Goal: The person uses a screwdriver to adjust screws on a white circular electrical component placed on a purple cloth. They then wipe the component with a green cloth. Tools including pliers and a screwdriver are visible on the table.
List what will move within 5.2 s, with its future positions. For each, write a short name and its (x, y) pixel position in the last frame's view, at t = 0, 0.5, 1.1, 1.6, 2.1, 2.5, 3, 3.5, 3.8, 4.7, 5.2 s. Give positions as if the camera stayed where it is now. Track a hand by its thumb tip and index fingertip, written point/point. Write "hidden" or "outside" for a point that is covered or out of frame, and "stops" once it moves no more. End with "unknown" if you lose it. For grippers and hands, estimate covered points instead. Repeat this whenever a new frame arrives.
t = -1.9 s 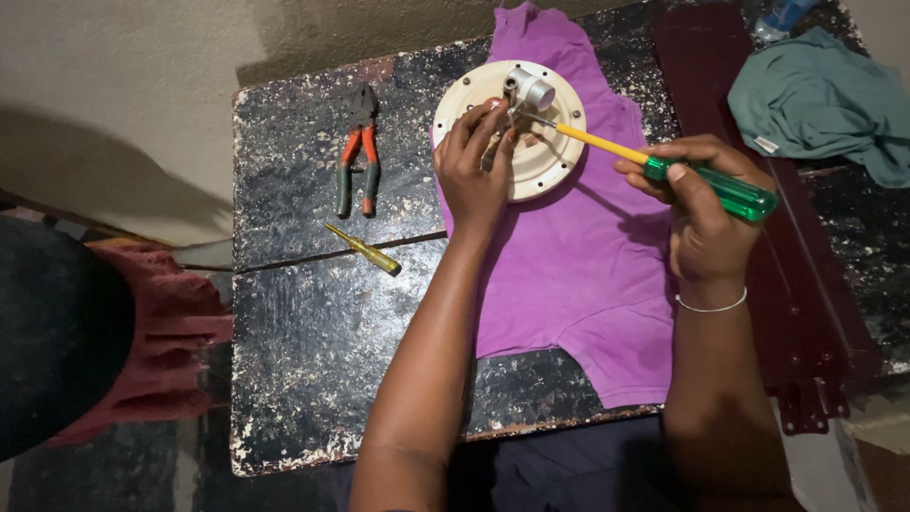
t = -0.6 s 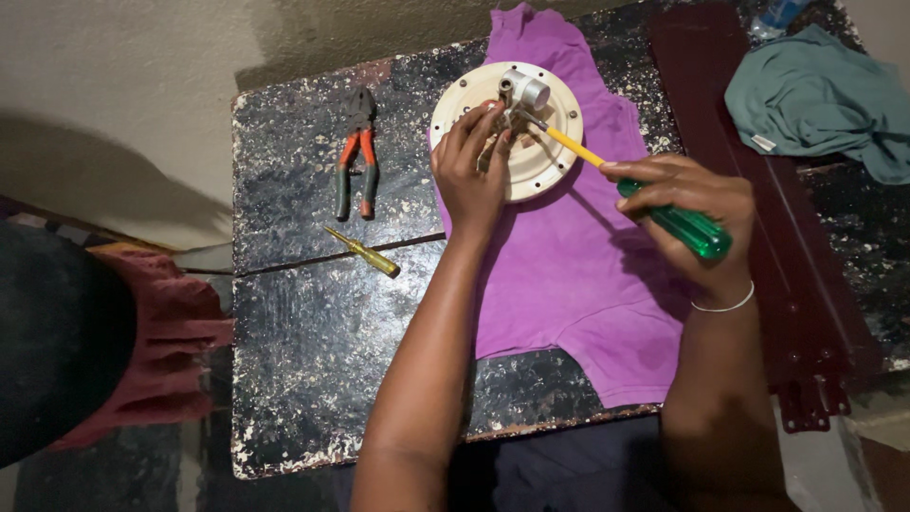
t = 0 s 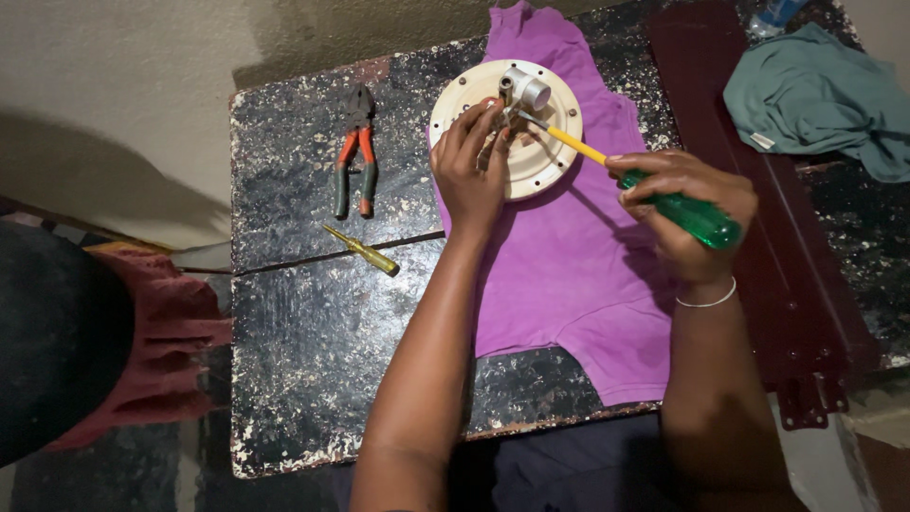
green-handled screwdriver with yellow shaft: (626, 175) (625, 174) (638, 164) (653, 158) (682, 174) (660, 171) (650, 168) (653, 165) (649, 164) stops
right hand: (617, 191)/(629, 190) (613, 185)/(623, 187) (639, 180)/(636, 172) (705, 150)/(685, 142) (710, 176)/(737, 173) (692, 176)/(717, 175) (685, 172)/(704, 169) (690, 167)/(708, 168) (688, 165)/(703, 167) (687, 166)/(693, 168) (684, 164)/(690, 170)

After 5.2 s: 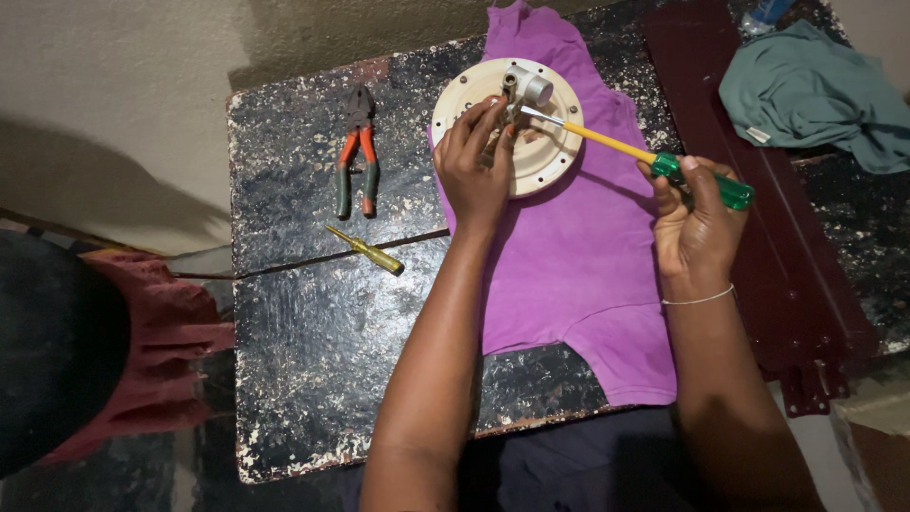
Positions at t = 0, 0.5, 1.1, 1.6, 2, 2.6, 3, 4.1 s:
right hand: (687, 158)/(694, 164) (692, 159)/(700, 163) (692, 158)/(698, 164) (690, 159)/(696, 166) (690, 158)/(695, 166) (688, 158)/(692, 168) (686, 160)/(689, 167) (659, 196)/(679, 187)

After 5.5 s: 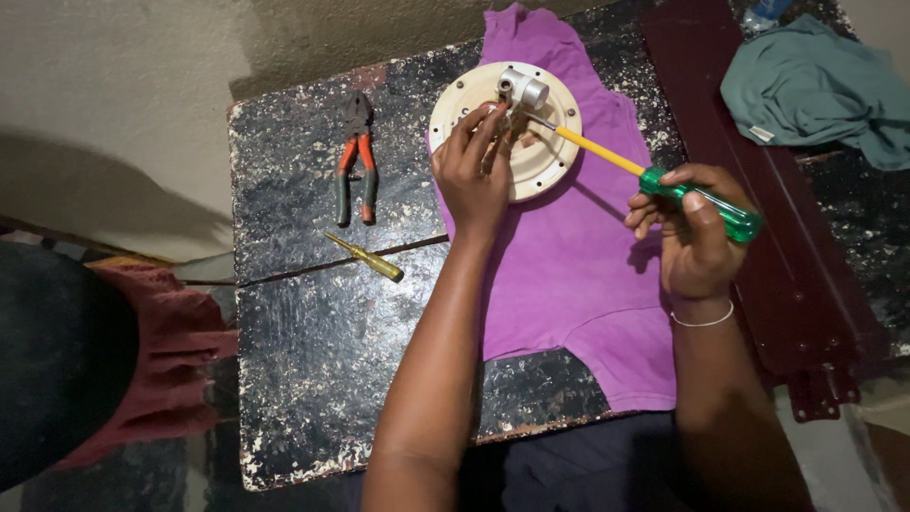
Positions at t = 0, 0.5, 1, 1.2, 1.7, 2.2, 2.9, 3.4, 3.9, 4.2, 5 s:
green-handled screwdriver with yellow shaft: (643, 175) (640, 174) (646, 167) (646, 170) (640, 192) (667, 176) (639, 175) (646, 173) (644, 169) (651, 161) (635, 175)
right hand: (693, 195)/(668, 186) (692, 190)/(666, 186) (698, 185)/(673, 151) (682, 194)/(671, 156) (663, 206)/(661, 194) (745, 168)/(712, 166) (671, 189)/(664, 175) (686, 181)/(675, 166) (689, 177)/(678, 162) (701, 166)/(688, 154) (661, 203)/(655, 190)

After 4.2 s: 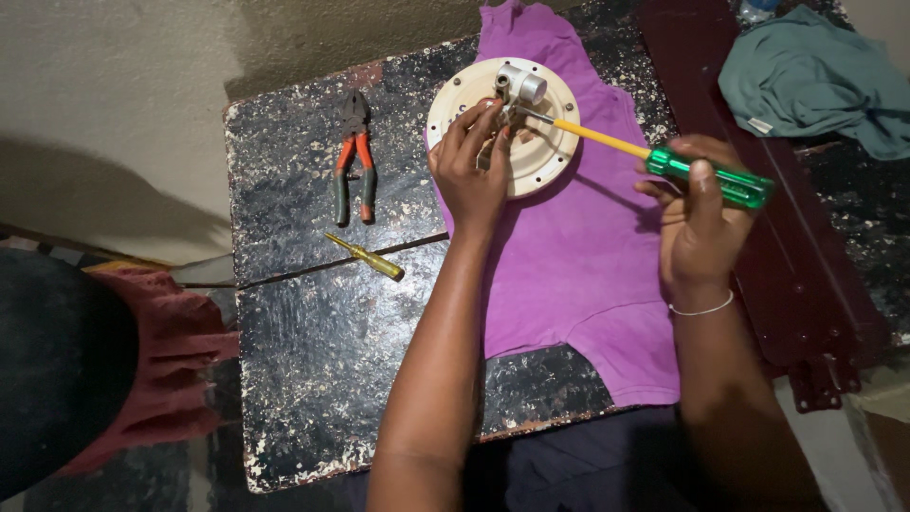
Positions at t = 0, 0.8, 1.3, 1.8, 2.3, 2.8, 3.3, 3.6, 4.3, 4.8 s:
green-handled screwdriver with yellow shaft: (647, 156) (631, 171) (628, 172) (655, 164) (639, 169) (639, 166) (640, 166) (642, 167) (640, 166) (648, 155)
right hand: (697, 160)/(684, 149) (657, 199)/(651, 186) (714, 192)/(658, 192) (726, 170)/(716, 168) (702, 183)/(707, 174) (703, 184)/(705, 174) (701, 186)/(705, 175) (705, 186)/(708, 174) (700, 185)/(706, 174) (705, 164)/(702, 149)

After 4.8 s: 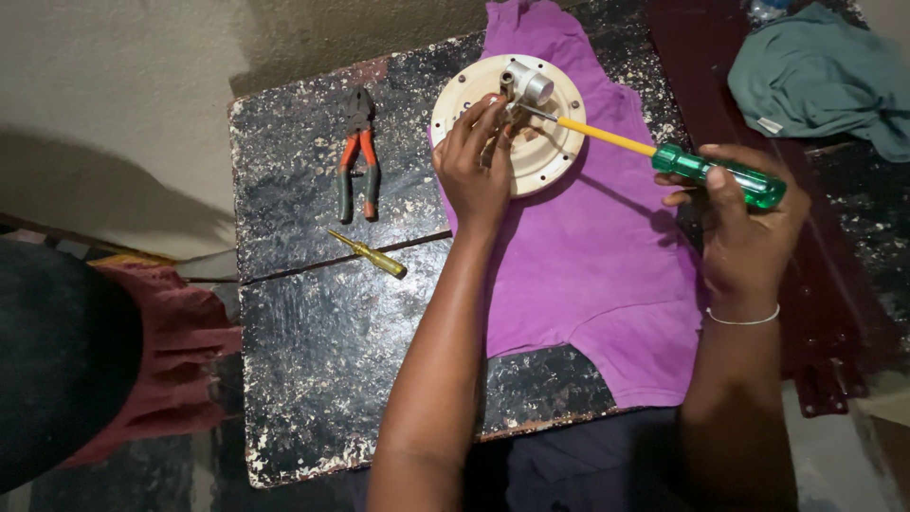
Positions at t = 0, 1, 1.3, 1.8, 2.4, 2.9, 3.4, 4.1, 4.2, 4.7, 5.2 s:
green-handled screwdriver with yellow shaft: (654, 154) (643, 176) (647, 179) (642, 176) (646, 167) (640, 171) (646, 164) (652, 160) (653, 161) (646, 174) (648, 182)
right hand: (713, 164)/(709, 148) (661, 207)/(673, 201) (667, 203)/(689, 193) (660, 203)/(686, 191) (663, 189)/(688, 186) (656, 199)/(676, 200) (716, 175)/(719, 166) (708, 190)/(730, 175) (705, 188)/(728, 167) (692, 207)/(716, 173) (697, 206)/(717, 209)

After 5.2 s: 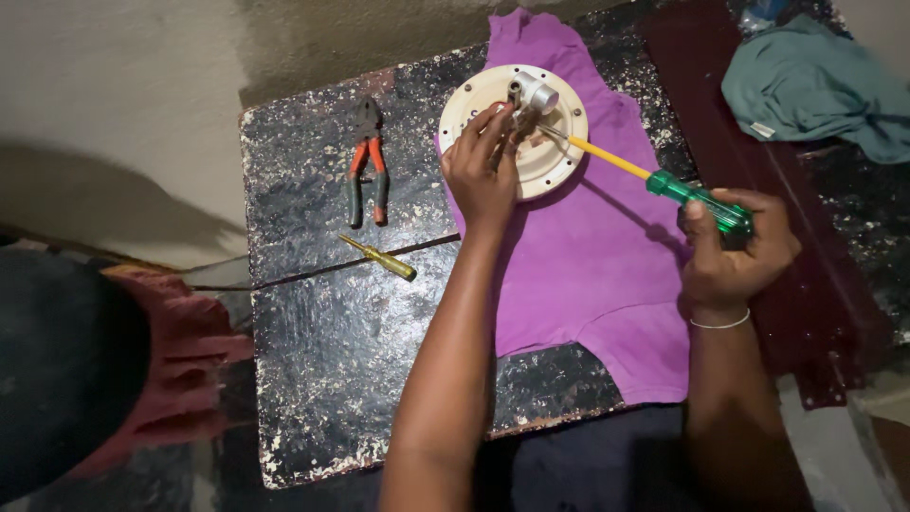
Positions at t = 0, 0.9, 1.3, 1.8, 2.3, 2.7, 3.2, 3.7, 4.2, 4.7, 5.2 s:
right hand: (698, 199)/(717, 202) (681, 213)/(711, 208) (675, 214)/(707, 207) (669, 213)/(694, 210) (677, 197)/(696, 184) (686, 210)/(673, 195) (686, 196)/(712, 175) (673, 202)/(675, 194) (681, 201)/(687, 196) (679, 206)/(688, 190) (674, 212)/(693, 189)

